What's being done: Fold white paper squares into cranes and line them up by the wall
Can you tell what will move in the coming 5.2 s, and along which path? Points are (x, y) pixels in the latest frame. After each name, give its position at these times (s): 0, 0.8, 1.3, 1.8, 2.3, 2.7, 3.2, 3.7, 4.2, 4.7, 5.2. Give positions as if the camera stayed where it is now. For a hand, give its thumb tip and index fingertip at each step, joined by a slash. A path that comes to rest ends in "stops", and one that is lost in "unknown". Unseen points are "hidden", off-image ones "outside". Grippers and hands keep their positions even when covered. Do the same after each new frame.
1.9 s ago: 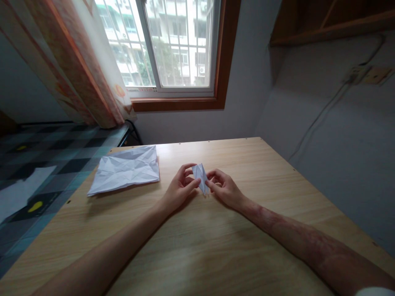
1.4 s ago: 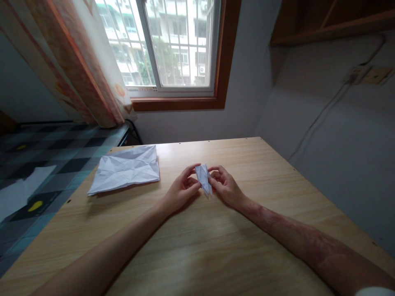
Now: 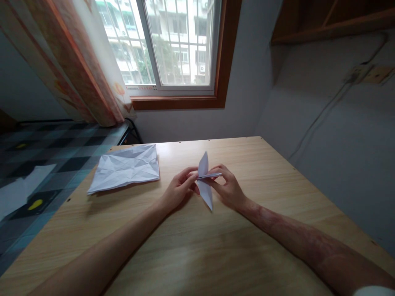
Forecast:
white paper crane: (204, 178) (209, 171) (209, 172) (208, 173) (205, 173) (206, 173) (205, 175) (203, 178) (206, 181) stops
left hand: (200, 176)/(204, 173) (203, 178)/(202, 179) (203, 179)/(205, 180) (204, 181)/(204, 180) (204, 181)/(199, 179) (207, 184)/(205, 184) (203, 178)/(202, 188) (202, 177)/(202, 188) (204, 180)/(201, 192) (204, 179)/(203, 190) (208, 188)/(201, 189)
right hand: (207, 179)/(206, 179) (210, 178)/(207, 178) (207, 176)/(210, 175) (208, 177)/(210, 178) (205, 181)/(203, 181) (206, 179)/(208, 180) (212, 175)/(210, 165) (213, 174)/(212, 171) (211, 178)/(214, 170) (212, 176)/(217, 176) (213, 176)/(214, 177)

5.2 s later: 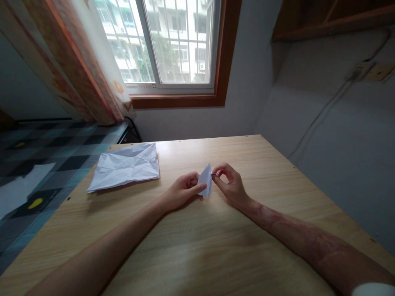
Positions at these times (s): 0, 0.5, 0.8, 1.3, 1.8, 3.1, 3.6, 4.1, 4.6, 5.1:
left hand: (208, 186)/(201, 188) (209, 185)/(202, 187) (208, 185)/(202, 187) (206, 186)/(202, 189) (206, 185)/(201, 188) (206, 185)/(203, 185) (199, 173)/(198, 185) (196, 171)/(196, 183) (194, 171)/(197, 182) (206, 188)/(200, 179)
right hand: (212, 175)/(214, 175) (212, 174)/(213, 175) (213, 173)/(212, 172) (212, 173)/(211, 172) (211, 173)/(212, 173) (211, 173)/(209, 170) (212, 181)/(210, 184) (210, 180)/(213, 180) (214, 183)/(213, 179) (206, 180)/(210, 179)

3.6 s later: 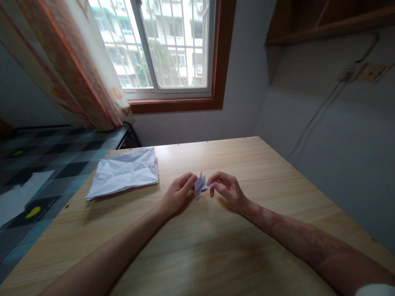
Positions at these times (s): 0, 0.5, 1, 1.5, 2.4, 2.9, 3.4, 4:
white paper crane: (201, 185) (201, 182) (204, 185) (203, 183) (207, 178) (204, 174) (202, 173) (230, 149)
left hand: (199, 177)/(198, 189) (195, 175)/(195, 187) (194, 174)/(196, 186) (205, 192)/(200, 183) (199, 180)/(198, 173) (193, 172)/(191, 171) (188, 169)/(184, 170) (192, 172)/(188, 173)
right hand: (212, 184)/(210, 187) (209, 184)/(212, 183) (214, 186)/(213, 182) (206, 184)/(210, 182) (212, 170)/(211, 175) (214, 169)/(214, 167) (214, 171)/(213, 171) (238, 154)/(236, 154)

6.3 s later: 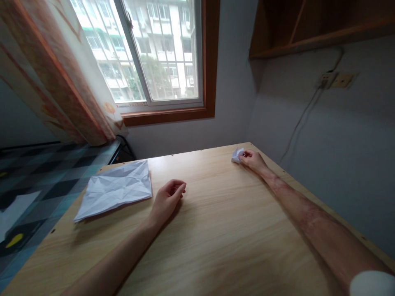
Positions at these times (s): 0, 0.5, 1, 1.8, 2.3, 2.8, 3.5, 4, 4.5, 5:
white paper crane: (238, 156) (236, 158) (242, 153) (233, 155) (194, 183) (191, 181) stops
left hand: (188, 185)/(186, 187) (188, 185)/(186, 187) (188, 185)/(186, 187) (188, 186)/(187, 187) (192, 189)/(193, 191) (189, 187)/(187, 188) (190, 188)/(188, 186) (189, 187)/(187, 185) (193, 192)/(189, 182) (193, 191)/(192, 185)
right hand: (237, 157)/(238, 157) (235, 159)/(237, 158) (241, 154)/(243, 152) (237, 157)/(236, 158) (197, 181)/(196, 182) (203, 171)/(197, 173) (192, 191)/(195, 181) (191, 190)/(194, 180) (191, 187)/(191, 183) (197, 180)/(195, 178)

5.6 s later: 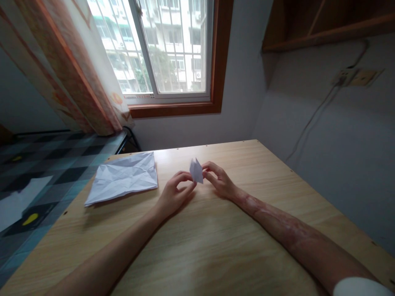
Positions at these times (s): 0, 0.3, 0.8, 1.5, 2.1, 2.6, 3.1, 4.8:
white paper crane: (196, 172) (197, 174) (197, 178) (197, 177) (196, 172) (224, 151) (244, 149) hidden
left hand: (196, 183)/(198, 182) (196, 183)/(198, 182) (195, 180)/(194, 183) (190, 176)/(189, 180) (181, 169)/(180, 176) (188, 175)/(186, 173) (190, 176)/(188, 176) (190, 177)/(189, 176)
right hand: (202, 174)/(200, 175) (200, 176)/(200, 176) (201, 181)/(199, 180) (201, 177)/(203, 173) (205, 169)/(207, 167) (233, 152)/(232, 152) (253, 153)/(251, 153) unknown

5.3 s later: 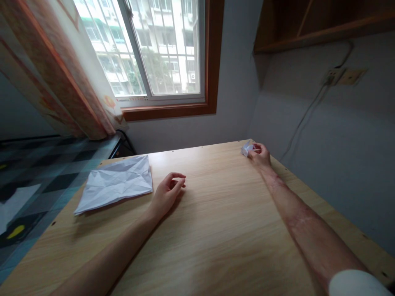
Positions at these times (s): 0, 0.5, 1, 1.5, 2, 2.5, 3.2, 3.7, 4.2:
white paper crane: (248, 149) (245, 149) (245, 148) (245, 149) (245, 149) (241, 150) (236, 147) stops
left hand: (186, 179)/(184, 179) (186, 179)/(184, 178) (186, 179)/(185, 179) (186, 179)/(185, 179) (187, 179)/(185, 179) (187, 179)/(185, 179) (187, 179)/(185, 179) (187, 180)/(186, 180) (152, 195)/(154, 175)

